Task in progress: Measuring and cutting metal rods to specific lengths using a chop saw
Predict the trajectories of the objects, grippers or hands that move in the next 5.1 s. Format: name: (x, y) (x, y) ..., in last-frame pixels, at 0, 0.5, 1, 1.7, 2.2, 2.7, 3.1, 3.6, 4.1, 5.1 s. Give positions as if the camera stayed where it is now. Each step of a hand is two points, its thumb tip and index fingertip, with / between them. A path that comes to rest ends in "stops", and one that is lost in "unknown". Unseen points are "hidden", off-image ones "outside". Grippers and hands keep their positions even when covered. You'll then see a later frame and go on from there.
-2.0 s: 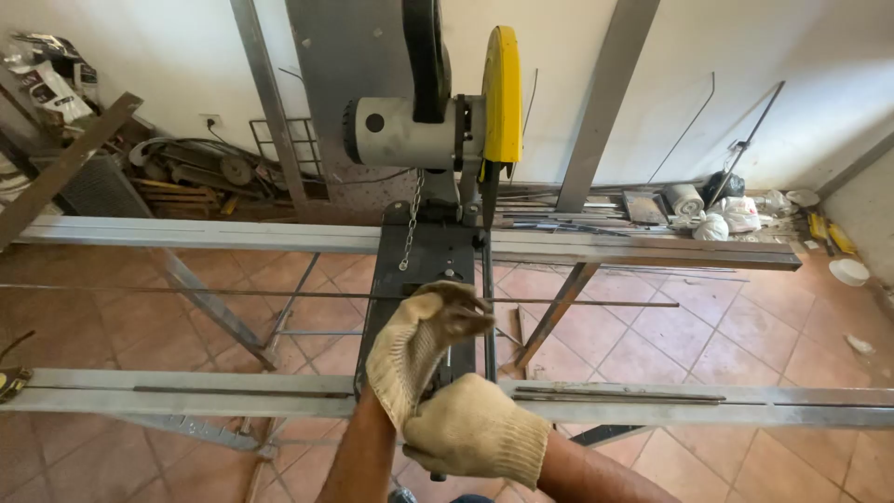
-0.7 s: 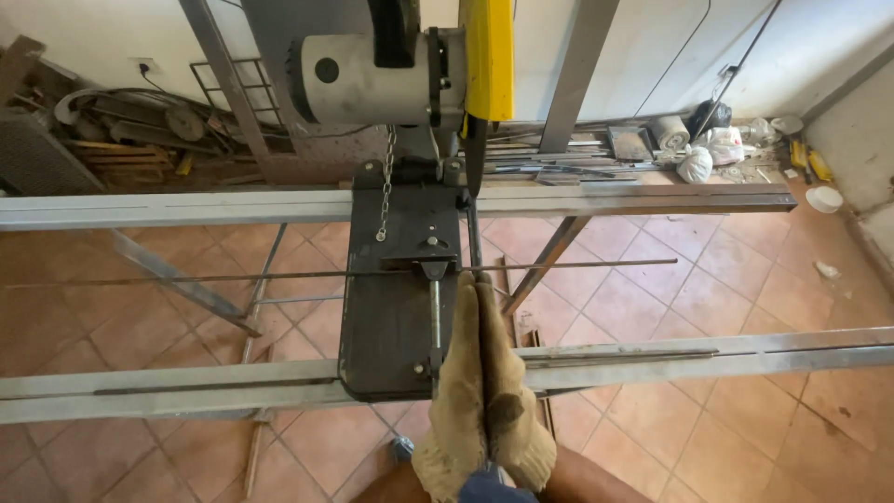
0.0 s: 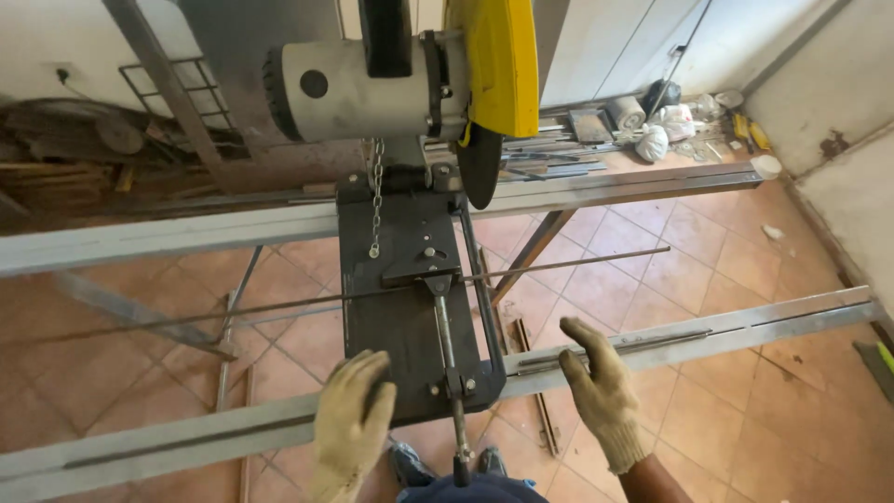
chop saw with yellow guard: (408, 189) (408, 189) (408, 189) (408, 189) (408, 189) (408, 189) (408, 189) (462, 153) (518, 240) (537, 240)
long thin metal rod: (346, 296) (347, 294) (387, 290) (368, 290) (365, 289) (366, 292) (381, 298) (382, 287) (572, 266) (547, 272)
left hand: (392, 385)/(388, 358) (344, 290)/(325, 303) (355, 296)/(334, 305) (363, 295)/(341, 303) (363, 294)/(342, 303) (370, 294)/(342, 299) (314, 197)/(285, 196) (391, 38)/(393, 19) (522, 242)/(486, 217) (516, 361)/(534, 281)
right hand: (567, 355)/(565, 320) (519, 369)/(516, 347) (540, 285)/(536, 265) (517, 275)/(520, 270) (510, 281)/(517, 274) (509, 278)/(512, 272) (480, 285)/(488, 282) (478, 273)/(489, 280) (479, 277)/(487, 279) (485, 281)/(489, 285)

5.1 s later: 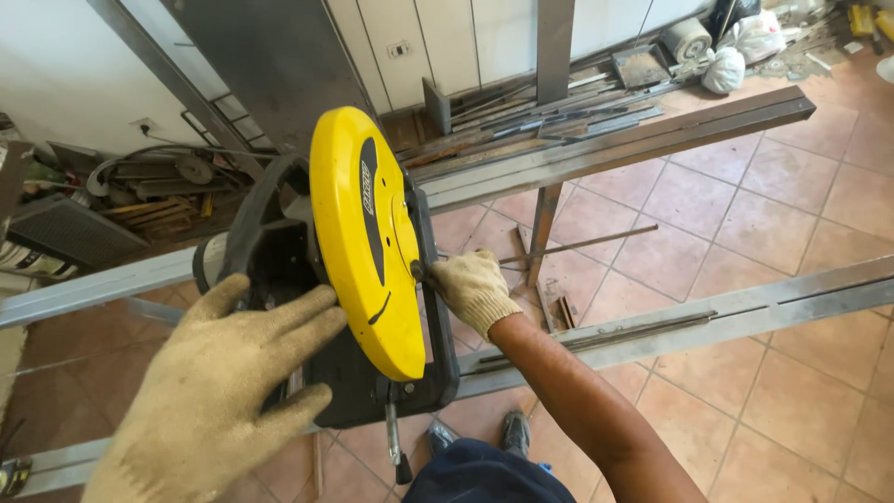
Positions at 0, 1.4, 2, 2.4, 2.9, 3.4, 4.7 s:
chop saw with yellow guard: (342, 265) (290, 278) (219, 288) (197, 301) (198, 289) (196, 291) (229, 201)
long thin metal rod: (524, 258) (446, 277) (300, 305) stops
left hand: (328, 391)/(352, 306) (273, 407)/(327, 366) (233, 438)/(240, 430) (225, 439)/(214, 436) (215, 447)/(255, 424) (229, 439)/(267, 417) (6, 35)/(80, 30)
right hand: (425, 282)/(436, 284) (433, 285)/(440, 267) (375, 480)/(396, 456) (384, 462)/(409, 464) (387, 439)/(378, 454) (371, 457)/(409, 457) (427, 257)/(448, 259)

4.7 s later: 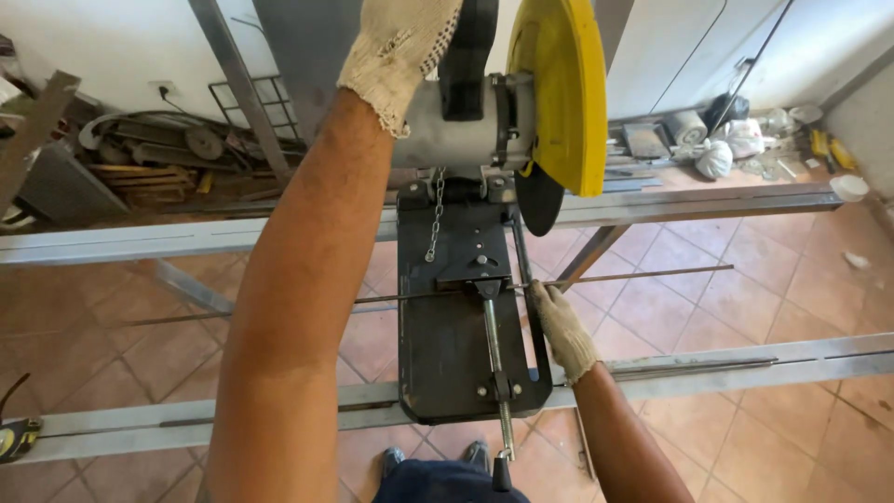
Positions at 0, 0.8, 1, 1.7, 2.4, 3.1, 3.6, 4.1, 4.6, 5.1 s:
chop saw with yellow guard: (475, 189) (474, 189) (473, 189) (471, 199) (430, 200) (434, 208) (404, 219) stops
left hand: (508, 5)/(502, 13) (494, 69)/(475, 3) (424, 254)/(423, 233) (407, 283)/(405, 291) (367, 288)/(361, 295) (301, 352)/(297, 347) (237, 450)/(247, 423) (392, 438)/(399, 419) (596, 392)/(589, 388) (613, 403)/(613, 389)
right hand: (534, 279)/(537, 284) (517, 294)/(528, 281) (515, 296)/(523, 285) (509, 300)/(518, 292) (471, 302)/(484, 294) (489, 297)/(506, 288) (644, 354)/(641, 332) (561, 404)/(548, 401) (676, 393)/(670, 372) (700, 371)/(694, 370)

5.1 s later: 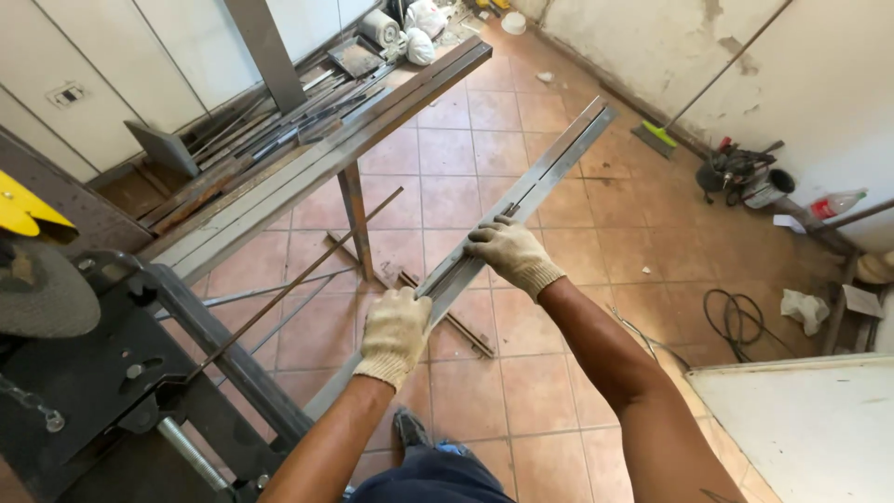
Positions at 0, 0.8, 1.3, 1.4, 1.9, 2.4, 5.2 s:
left hand: (428, 324)/(420, 314) (406, 321)/(407, 317) (388, 394)/(371, 386) (361, 451)/(354, 424) outside outside outside
right hand: (468, 248)/(464, 250) (498, 215)/(511, 211) (415, 294)/(414, 261) (364, 350)/(360, 317) (313, 443)/(317, 408) (326, 439)/(329, 392) (332, 431)/(333, 403)

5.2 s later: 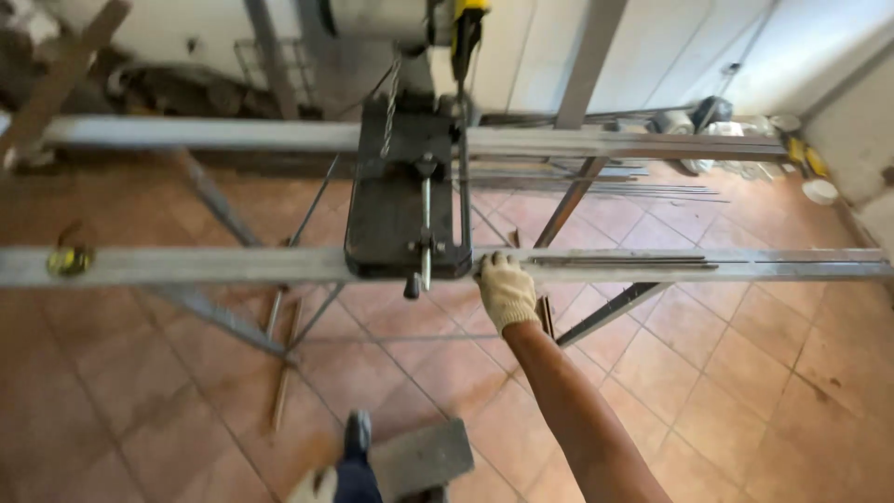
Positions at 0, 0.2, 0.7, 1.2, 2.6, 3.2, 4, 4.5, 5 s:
chop saw with yellow guard: (412, 126) (412, 126) (412, 126) (412, 126) (428, 42) (421, 95) (422, 95) (432, 88) (429, 93)
long thin metal rod: (335, 158) (335, 158) (335, 158) (335, 158) (335, 158) (335, 158) (524, 187) (520, 197) (518, 200)
left hand: (330, 466)/(322, 467) (320, 462)/(319, 466) (330, 494)/(328, 488) (357, 399)/(361, 391) outside outside (473, 47)/(476, 26) (476, 54)/(484, 26) (478, 51)/(485, 32)
right hand: (475, 275)/(487, 262) (477, 271)/(487, 263) (479, 273)/(487, 265) (475, 255)/(481, 255) (477, 226)/(473, 222) (489, 165)/(489, 164) (468, 177)/(472, 170) stops

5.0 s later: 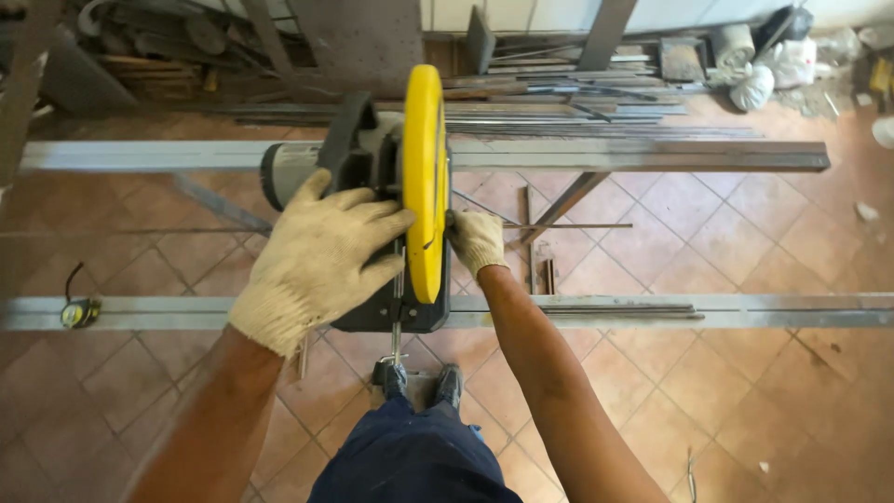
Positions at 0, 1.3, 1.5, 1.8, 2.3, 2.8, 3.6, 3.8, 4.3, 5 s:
long thin metal rod: (506, 226) (503, 228) (514, 227) (295, 225) (295, 225) (295, 225) (295, 225) (295, 225) (295, 225) (430, 217)
left hand: (403, 258)/(415, 219) (406, 286)/(420, 258) (394, 275)/(405, 255) (368, 299)/(373, 285) (326, 250)/(308, 188) (339, 277)/(296, 213) (332, 220)/(340, 178) (400, 232)/(397, 190) (371, 239)/(357, 186) (355, 225)/(328, 171)
right hand: (446, 224)/(452, 225) (451, 231)/(454, 230) (453, 237)/(458, 225) (440, 331)/(445, 322) (309, 202)/(348, 189) (307, 191)/(348, 196) (344, 206)/(367, 191) (374, 281)/(381, 258) (464, 235)/(470, 218) (454, 230)/(449, 229)

